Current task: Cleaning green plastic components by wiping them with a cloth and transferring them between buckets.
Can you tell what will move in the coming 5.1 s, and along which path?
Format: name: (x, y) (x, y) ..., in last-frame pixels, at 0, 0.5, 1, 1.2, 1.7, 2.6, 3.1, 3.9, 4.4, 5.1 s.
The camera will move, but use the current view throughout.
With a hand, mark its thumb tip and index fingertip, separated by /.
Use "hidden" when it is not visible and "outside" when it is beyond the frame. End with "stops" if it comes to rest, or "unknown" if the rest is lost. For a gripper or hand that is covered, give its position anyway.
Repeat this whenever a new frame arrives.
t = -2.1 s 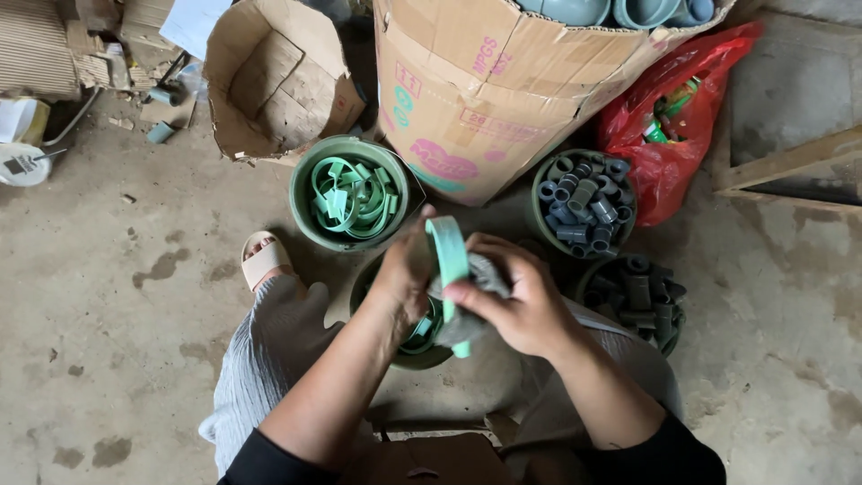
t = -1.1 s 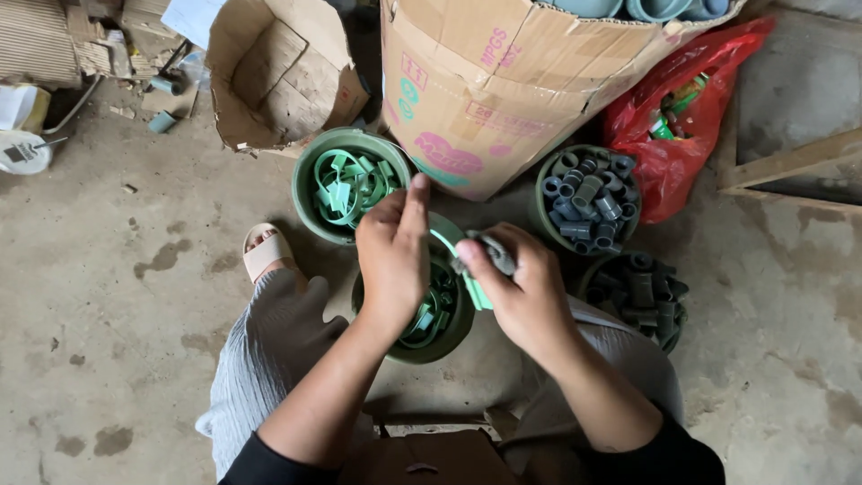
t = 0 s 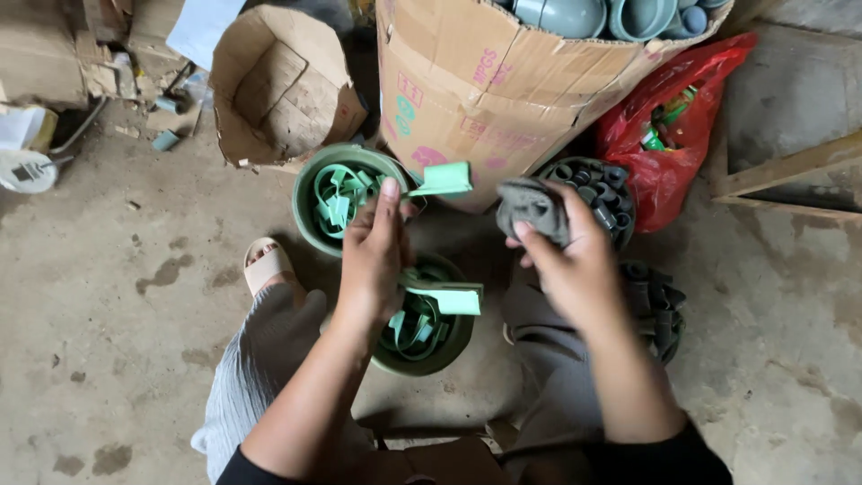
grey wiping cloth: (531, 212) (475, 214) (466, 217) (451, 211) (514, 193) (448, 287) (472, 321) (538, 245) (542, 245) (540, 231)
green plastic pipe clamp: (420, 242) (440, 274) (434, 275) (426, 266) (448, 262) (424, 276) (375, 265) hidden hidden hidden
left hand: (392, 185)/(408, 205) (449, 205)/(471, 218) (440, 208)/(463, 221) (423, 206)/(449, 228) (435, 210)/(467, 226) (403, 207)/(432, 200) (363, 193)/(390, 205) (392, 250)/(392, 236) (392, 329)/(389, 322) (416, 274)/(409, 261)
right hand: (520, 232)/(532, 187) (457, 232)/(446, 191) (467, 238)/(445, 205) (445, 250)/(431, 214) (501, 214)/(493, 182) (436, 310)/(411, 305) (470, 328)/(433, 328) (536, 222)/(515, 199) (541, 218)/(528, 200) (539, 197)/(529, 180)

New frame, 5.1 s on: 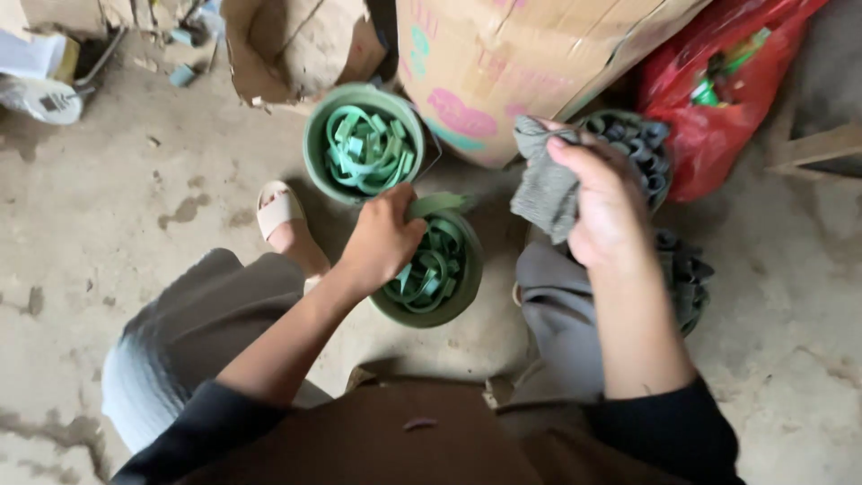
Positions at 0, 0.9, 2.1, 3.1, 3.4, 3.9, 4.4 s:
grey wiping cloth: (545, 179) (508, 180) (499, 123) (459, 156) (460, 155) (415, 214) (415, 213)
green plastic pipe clamp: (428, 207) (431, 236) (439, 174) (443, 172) (438, 177) (373, 149) (377, 164)
left hand: (417, 223)/(412, 210) (448, 201)/(432, 222) (417, 160)/(420, 198) (425, 170)/(443, 218) (419, 158)/(440, 208) (351, 119)/(385, 112) (352, 119)/(390, 108)
right hand: (546, 139)/(540, 120) (479, 206)/(483, 182) (493, 152)/(492, 122) (458, 186)/(443, 147) (458, 184)/(442, 149) (409, 240)/(386, 215) (395, 215)/(395, 167)

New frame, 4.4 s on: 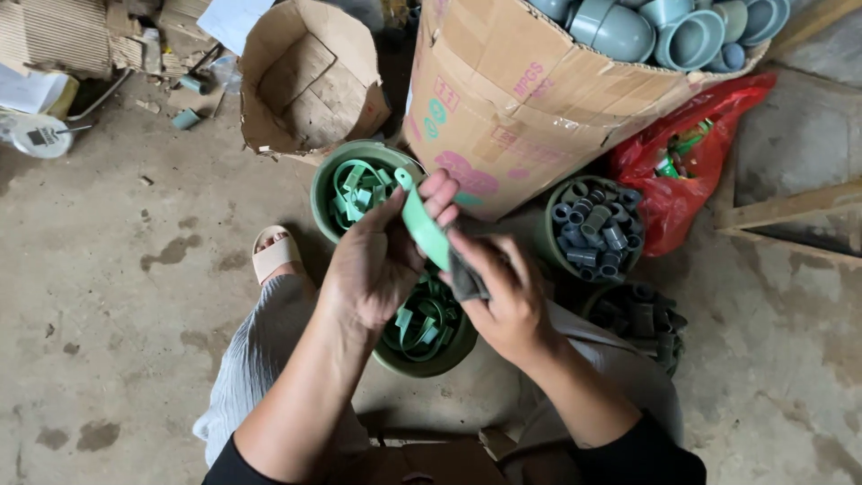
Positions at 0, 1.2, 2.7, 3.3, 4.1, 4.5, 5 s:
grey wiping cloth: (466, 273) (580, 269) (548, 242) (598, 240) (478, 259) (462, 266) (474, 337)
green plastic pipe clamp: (424, 226) (519, 273) (501, 244) (470, 243) (467, 289) (454, 295) (408, 255)
left hand: (406, 186)/(440, 178) (468, 197)/(488, 231) (488, 238)/(482, 265) (454, 202)/(462, 191) (469, 214)/(484, 223) (456, 208)/(478, 207) (404, 186)/(420, 188)
right hand: (444, 274)/(452, 233) (543, 275)/(542, 238) (526, 235)/(532, 197) (619, 221)/(603, 215) (493, 276)/(473, 248) (472, 274)/(450, 263) (472, 332)/(449, 336)

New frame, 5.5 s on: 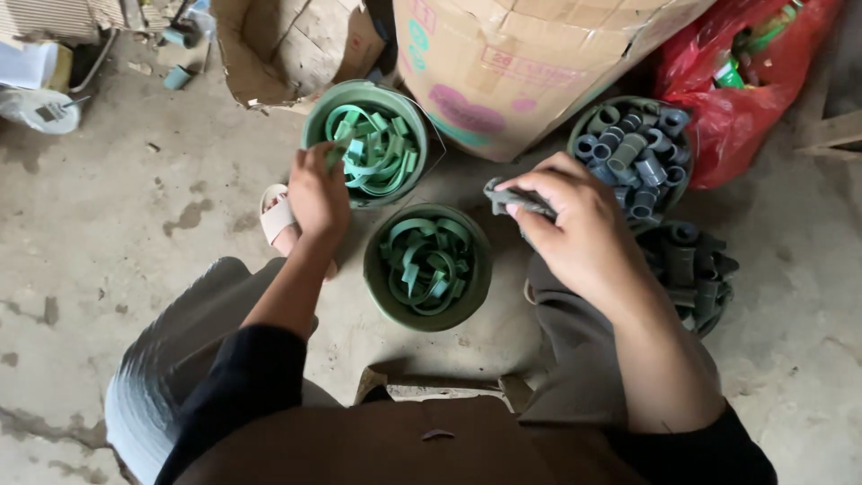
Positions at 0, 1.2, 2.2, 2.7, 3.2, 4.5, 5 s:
grey wiping cloth: (517, 201) (523, 194) (524, 199) (437, 185) (468, 157) (431, 184) (403, 207)
green plastic pipe clamp: hidden (416, 257) (491, 203) (416, 164) (437, 169) (431, 172) (391, 136)
left hand: (341, 164)/(330, 146) (413, 270)/(402, 265) (448, 171)/(458, 188) (409, 177)/(434, 192) (429, 179)/(450, 211) (398, 137)/(463, 146) (386, 146)/(415, 138)
right hand: (511, 210)/(503, 189) (524, 202)/(511, 181) (511, 149)/(501, 137) (438, 212)/(431, 183) (473, 182)/(471, 156) (431, 219)/(413, 199) (418, 243)/(392, 223)

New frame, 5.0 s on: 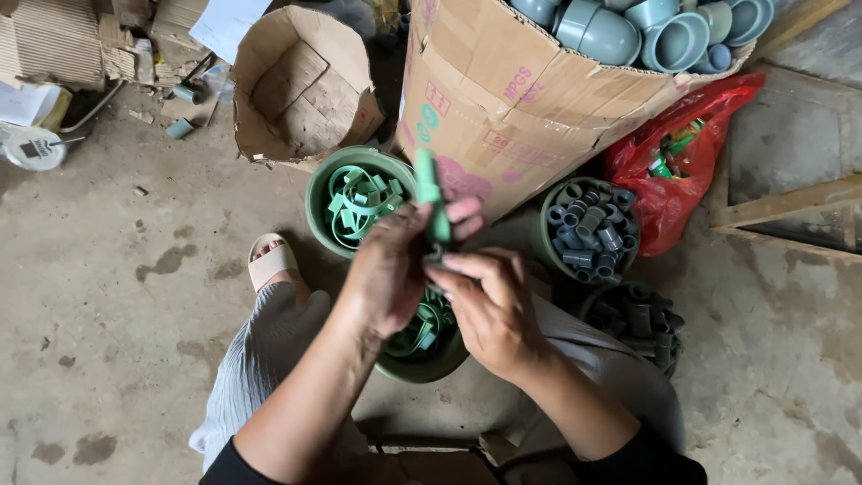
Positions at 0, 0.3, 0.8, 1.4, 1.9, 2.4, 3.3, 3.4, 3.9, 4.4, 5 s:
grey wiping cloth: (439, 259) (474, 289) (483, 309) (478, 310) (513, 284) (475, 277) (479, 285) (472, 294) (526, 233) (501, 220) (458, 252)
green plastic pipe clamp: (432, 202) (406, 223) (449, 245) (458, 263) (506, 289) (454, 240) (443, 245) (439, 245) (486, 308) (485, 287) (472, 267)
left hand: (429, 209)/(449, 205) (384, 186)/(415, 179) (383, 172)/(404, 190) (426, 204)/(440, 232) (503, 242)/(495, 236) (454, 202)/(456, 236) (438, 206)/(441, 243) (440, 201)/(448, 237) (500, 252)/(510, 278) (482, 251)/(480, 294) (434, 216)/(475, 228)
right hand: (450, 289)/(429, 272) (481, 270)/(462, 248) (479, 293)/(478, 257) (459, 291)/(468, 279) (497, 233)/(506, 264) (485, 283)/(468, 260) (459, 289)/(463, 264) (445, 303)/(452, 276) (513, 241)/(520, 215) (488, 249)/(518, 197) (465, 265)/(452, 239)

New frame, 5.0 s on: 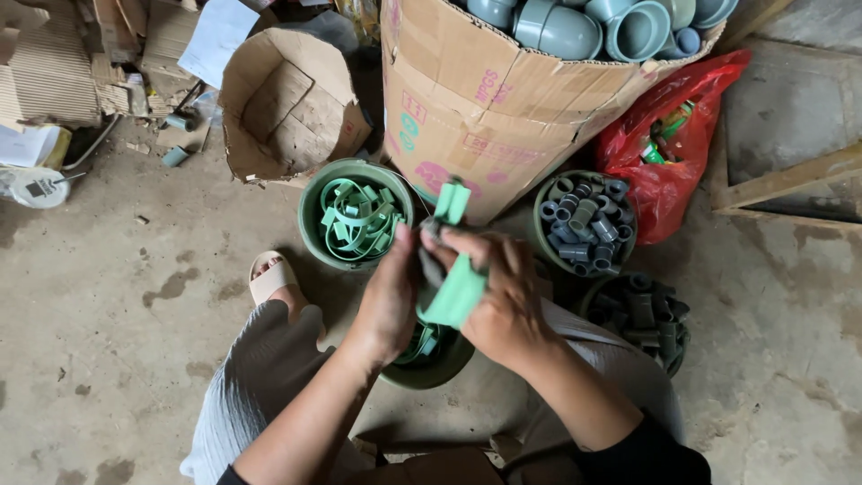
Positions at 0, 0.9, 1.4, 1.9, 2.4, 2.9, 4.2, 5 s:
grey wiping cloth: (432, 256) (425, 308) (435, 343) (542, 246) (562, 235) (569, 235) (462, 260) (474, 266)
green plastic pipe clamp: (448, 269) (416, 304) (380, 273) (338, 246) hidden hidden hidden hidden
green plastic pipe clamp: hidden hidden hidden hidden hidden (404, 336) (428, 319) (444, 251)
left hand: (406, 222)/(450, 230) (419, 240)/(431, 227) (395, 215)/(385, 199) (335, 227)/(319, 228) (355, 275)/(350, 266) (411, 366)/(413, 355) (420, 270)/(435, 276) (415, 254)/(437, 267)
right hand: (440, 268)/(426, 243) (424, 313)/(406, 292) (440, 342)/(415, 341) (543, 226)/(522, 209) (573, 216)/(554, 199) (559, 220)/(564, 206) (448, 282)/(448, 247) (453, 242)/(463, 232)

